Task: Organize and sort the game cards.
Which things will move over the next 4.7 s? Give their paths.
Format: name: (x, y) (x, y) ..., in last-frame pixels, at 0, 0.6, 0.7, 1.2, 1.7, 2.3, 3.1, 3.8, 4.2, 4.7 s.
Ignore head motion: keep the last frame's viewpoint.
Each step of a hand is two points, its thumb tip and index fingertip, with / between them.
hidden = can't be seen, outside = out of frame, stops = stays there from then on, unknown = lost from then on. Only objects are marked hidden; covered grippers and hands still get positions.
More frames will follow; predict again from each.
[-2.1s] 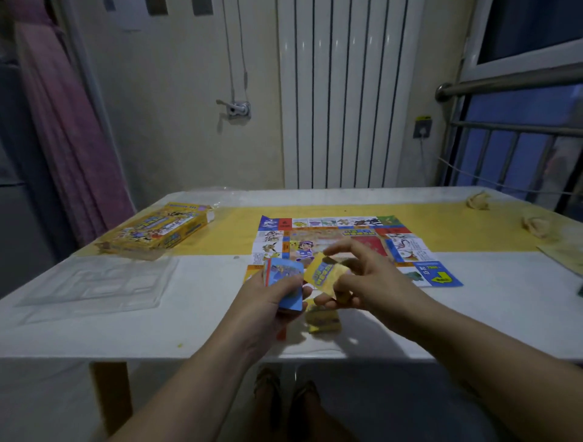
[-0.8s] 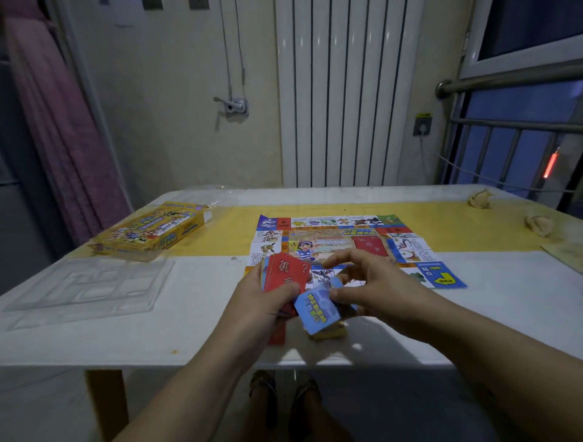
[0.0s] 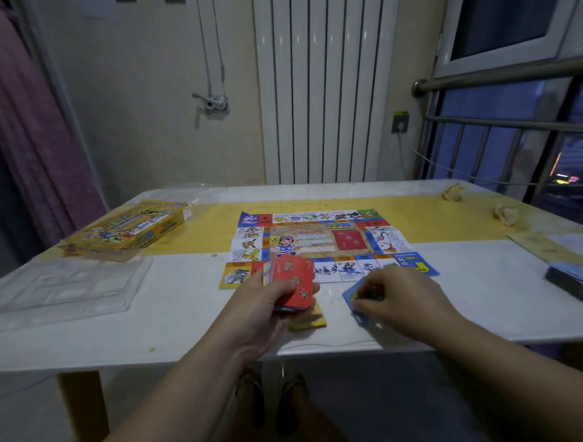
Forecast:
stack of mixed-color game cards: (290, 283) (300, 290) (293, 289) (292, 284) (184, 275) (181, 297) (259, 281) (253, 283) (281, 289) (296, 264)
small bunch of red game cards: (293, 282) (329, 290) (327, 292) (328, 287) (246, 305) (231, 316) stops
yellow game card: hidden hidden hidden hidden (185, 273) (183, 295) (295, 268) (298, 310) (307, 317) (307, 317)
blue game card: hidden hidden hidden hidden hidden hidden (267, 282) (258, 280) (301, 289) (330, 286)
left hand: (297, 283)/(299, 267) (320, 285)/(323, 270) (315, 285)/(316, 267) (309, 275)/(307, 260) (193, 262)/(196, 242) (196, 287)/(193, 268) (274, 277)/(273, 259) (260, 279)/(261, 264) (295, 279)/(292, 262) (315, 261)/(307, 246)
right hand: (351, 299)/(356, 297) (332, 275)/(349, 283) (335, 277)/(350, 286) (331, 272)/(334, 276) (253, 285)/(253, 283) (229, 284)/(236, 266) (307, 279)/(295, 253) (299, 297)/(302, 299) (301, 272)/(311, 268) (339, 285)/(337, 278)

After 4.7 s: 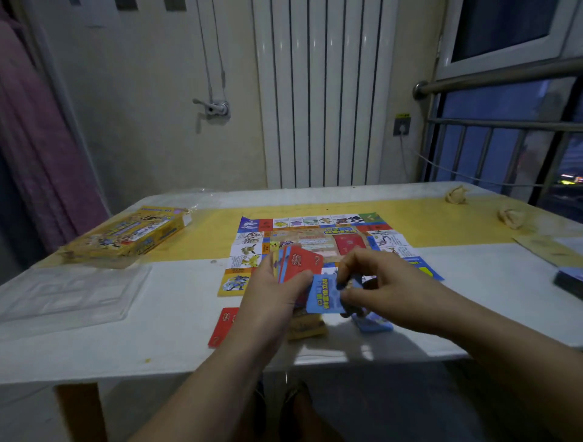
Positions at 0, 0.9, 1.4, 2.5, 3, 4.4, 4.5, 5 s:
stack of mixed-color game cards: (295, 272) (317, 296) (210, 276) (264, 290) (295, 281) (299, 279) (307, 280) (291, 283)
blue game card: (330, 293) (372, 317) stops
red game card: (302, 268) (333, 296) (291, 277) hidden (236, 328) stops
small bunch of blue game cards: hidden hidden (213, 273) (285, 294) (335, 291) (418, 282) (424, 289) (403, 285)
small bunch of red game cards: hidden hidden hidden hidden (297, 275) (313, 276) (320, 276) (304, 280)
left hand: (314, 268)/(306, 252) (339, 296)/(332, 271) (217, 269)/(221, 250) (278, 280)/(278, 266) (327, 279)/(313, 255) (318, 262)/(306, 249) (326, 261)/(317, 251) (310, 270)/(302, 257)
right hand: (339, 293)/(337, 286) (329, 273)/(336, 270) (287, 261)/(285, 254) (292, 265)/(290, 261) (333, 271)/(332, 258) (430, 277)/(409, 237) (434, 289)/(413, 268) (398, 280)/(383, 251)

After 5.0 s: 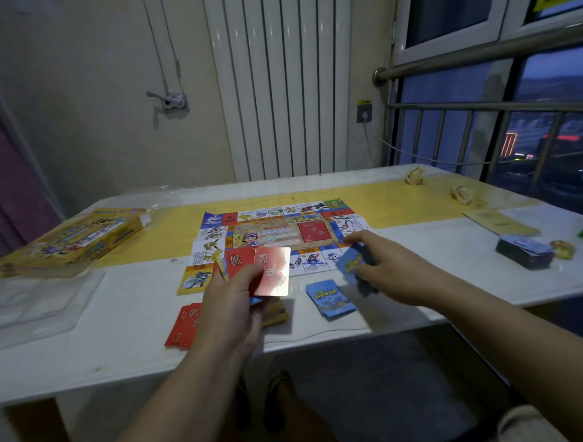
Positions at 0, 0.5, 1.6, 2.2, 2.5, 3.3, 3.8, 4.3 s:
stack of mixed-color game cards: (246, 273) (257, 283) (131, 296) (171, 305) (186, 290) (212, 289) (228, 286) (246, 268)
small bunch of blue game cards: (357, 265) (330, 302) stops
small bunch of red game cards: (260, 270) (283, 281) (227, 288) (217, 333) stops
yellow game card: hidden hidden (129, 291) (191, 293) (225, 277) (264, 311) stops
blue game card: hidden hidden hidden (148, 311) (173, 292) (208, 288) (253, 279) (311, 264)
red game card: hidden hidden hidden hidden hidden hidden (234, 286) (246, 266)
left hand: (266, 259)/(256, 247) (290, 269)/(284, 253) (134, 276)/(150, 265) (193, 298)/(188, 269) (210, 282)/(198, 259) (220, 284)/(221, 262) (247, 278)/(240, 256) (248, 250)/(259, 245)
right hand: (353, 261)/(339, 234) (287, 263)/(291, 253) (215, 267)/(211, 258) (181, 275)/(195, 278) (232, 280)/(229, 250) (263, 290)/(255, 291) (268, 267)/(273, 255) (314, 254)/(310, 255)

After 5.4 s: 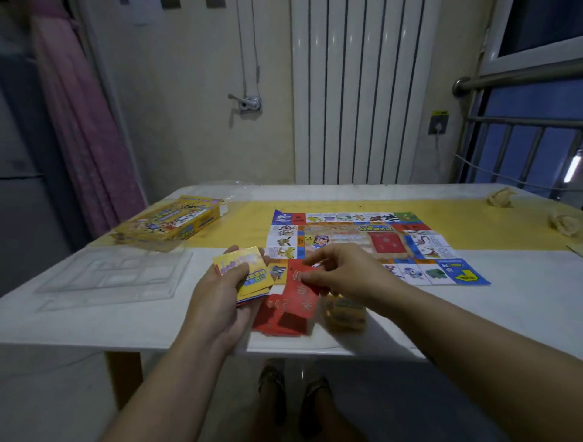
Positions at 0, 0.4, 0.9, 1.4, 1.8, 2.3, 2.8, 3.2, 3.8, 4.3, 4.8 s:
stack of mixed-color game cards: (244, 275) (263, 285) (298, 287) (292, 277) (292, 271) (301, 285) (315, 282) (335, 259) (339, 279) (348, 288) (224, 273)
red game card: (301, 289) (295, 318) stops
small bunch of yellow game cards: (246, 272) (276, 279) (324, 289) (335, 274) (346, 282) (347, 312) stops
blue game card: hidden hidden hidden (291, 274) (290, 271) (304, 281) (348, 279) (381, 262) (401, 309) (409, 317) (409, 317)
red game card: hidden hidden hidden hidden hidden hidden (331, 278) (358, 254) (359, 276) (385, 281) (293, 271)
left hand: (249, 263)/(244, 243) (277, 269)/(273, 241) (319, 276)/(315, 258) (321, 271)/(314, 252) (315, 260)/(317, 252) (309, 284)/(315, 267) (335, 279)/(334, 263) (352, 249)/(352, 242) (340, 270)/(353, 263) (367, 282)/(365, 262) (227, 265)/(239, 255)
right hand: (298, 271)/(297, 263) (268, 255)/(274, 254) (320, 270)/(320, 271) (342, 264)/(347, 274) (352, 263)/(354, 263) (337, 268)/(346, 263) (353, 273)/(353, 251) (396, 238)/(380, 243) (398, 322)/(425, 320) (352, 268)/(372, 271) (291, 262)/(290, 256)

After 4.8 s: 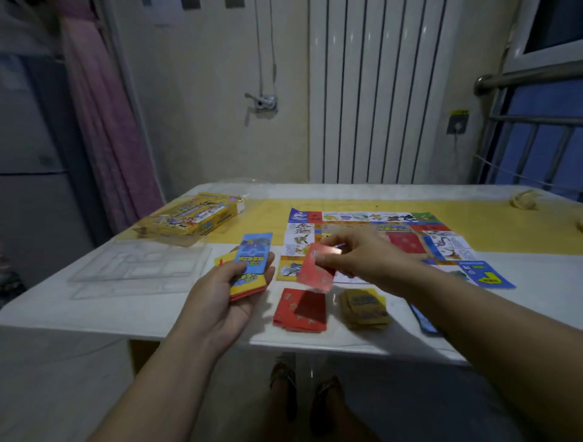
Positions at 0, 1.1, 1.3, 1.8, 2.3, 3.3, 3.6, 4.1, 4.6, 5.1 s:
stack of mixed-color game cards: (246, 268) (363, 258) (365, 273) (364, 282) (317, 272) (349, 290) (357, 291) (297, 272) (242, 275) (347, 280)
red game card: (319, 267) (334, 307) (334, 307) (334, 307) (334, 307) (334, 307) (334, 307) (334, 307) hidden hidden
blue game card: (254, 254) (417, 278) (436, 297) (438, 316) stops
yellow game card: hidden (364, 253) (363, 269) (386, 284) (358, 274) hidden hidden (368, 313) stops
small bunch of red game cards: hidden hidden hidden (373, 274) (323, 268) (381, 289) (396, 285) (381, 264) (307, 311) (307, 311)
blue game card: hidden hidden hidden hidden hidden hidden hidden (297, 271) (243, 272) (349, 276)
left hand: (249, 260)/(260, 251) (394, 258)/(381, 247) (370, 258)/(378, 249) (393, 282)/(389, 262) (348, 271)/(339, 258) (384, 285)/(376, 264) (376, 281)/(380, 259) (308, 253)/(318, 246) (242, 252)/(248, 237) (357, 280)/(383, 272)
right hand: (311, 259)/(310, 253) (410, 266)/(402, 269) (434, 284)/(423, 284) (379, 264)/(389, 263) (360, 278)/(357, 255) (366, 272)/(385, 280) (384, 266)/(383, 272) (368, 247)/(371, 246) (286, 271)/(295, 248) (335, 312)/(320, 232)

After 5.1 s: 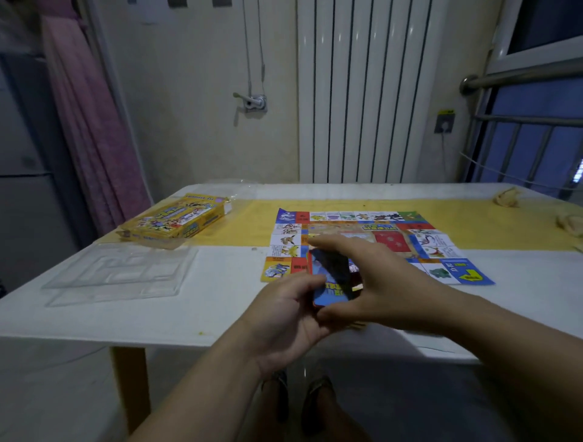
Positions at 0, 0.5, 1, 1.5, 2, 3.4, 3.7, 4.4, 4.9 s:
stack of mixed-color game cards: (328, 281) (355, 283) (355, 262) (345, 273) (358, 286) (291, 284) (265, 287) (234, 276) (241, 273)
blue game card: (331, 277) (375, 286) (403, 296) (418, 299) (412, 316) (412, 316) hidden hidden hidden
yellow game card: hidden (349, 276) (359, 260) (349, 273) (371, 291) (346, 310) stops
small bunch of red game cards: hidden hidden hidden hidden (346, 274) (298, 285) (281, 287) (274, 284) (279, 280)
left hand: (337, 281)/(363, 272) (379, 284)/(378, 268) (378, 265)/(371, 252) (346, 267)/(369, 267) (373, 283)/(376, 274) (309, 280)/(309, 263) (274, 280)/(286, 269) (253, 269)/(258, 258) (269, 270)/(273, 255)
right hand: (316, 313)/(301, 233) (377, 276)/(383, 268) (395, 280)/(393, 278) (418, 296)/(423, 303) (383, 272)/(384, 255) (304, 263)/(310, 253) (284, 271)/(289, 264) (278, 267)/(281, 264) (285, 268)/(286, 263)

